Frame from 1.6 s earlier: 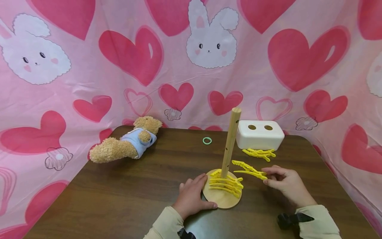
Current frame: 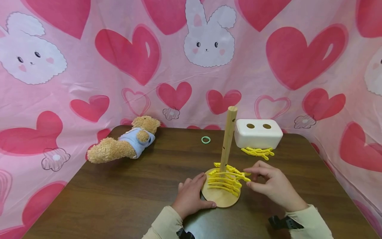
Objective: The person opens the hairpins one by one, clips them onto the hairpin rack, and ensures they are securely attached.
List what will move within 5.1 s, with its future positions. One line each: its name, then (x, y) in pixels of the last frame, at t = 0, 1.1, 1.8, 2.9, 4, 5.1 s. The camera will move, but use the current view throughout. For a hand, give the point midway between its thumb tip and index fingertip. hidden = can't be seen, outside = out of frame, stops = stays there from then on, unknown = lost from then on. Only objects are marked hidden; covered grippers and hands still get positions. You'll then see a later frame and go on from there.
right hand: (245, 180) (239, 180) (247, 171) (264, 159) (269, 159) (272, 162)

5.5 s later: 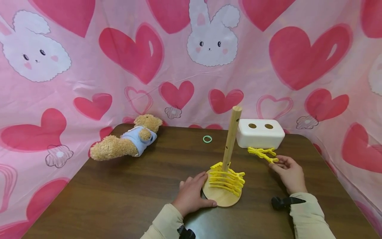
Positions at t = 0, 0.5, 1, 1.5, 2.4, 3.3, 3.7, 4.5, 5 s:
yellow hair clip: (263, 155) (255, 157) (252, 156) (250, 160) (244, 165) (233, 165) (230, 166) stops
right hand: (275, 161) (268, 162) (266, 162) (265, 167) (257, 171) (247, 172) (242, 171) (245, 171) (256, 158)

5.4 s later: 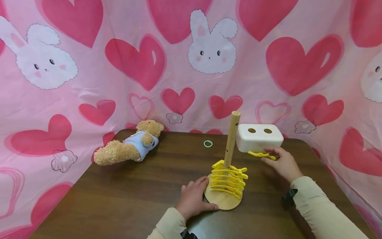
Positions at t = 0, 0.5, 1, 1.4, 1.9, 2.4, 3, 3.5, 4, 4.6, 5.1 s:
yellow hair clip: (261, 155) (261, 155) (260, 157) (259, 159) (258, 161) (256, 163) (253, 165) (255, 166) (255, 162) (253, 159) (251, 161)
right hand: (265, 156) (274, 158) (273, 161) (270, 161) (268, 168) (274, 162) (266, 170) stops

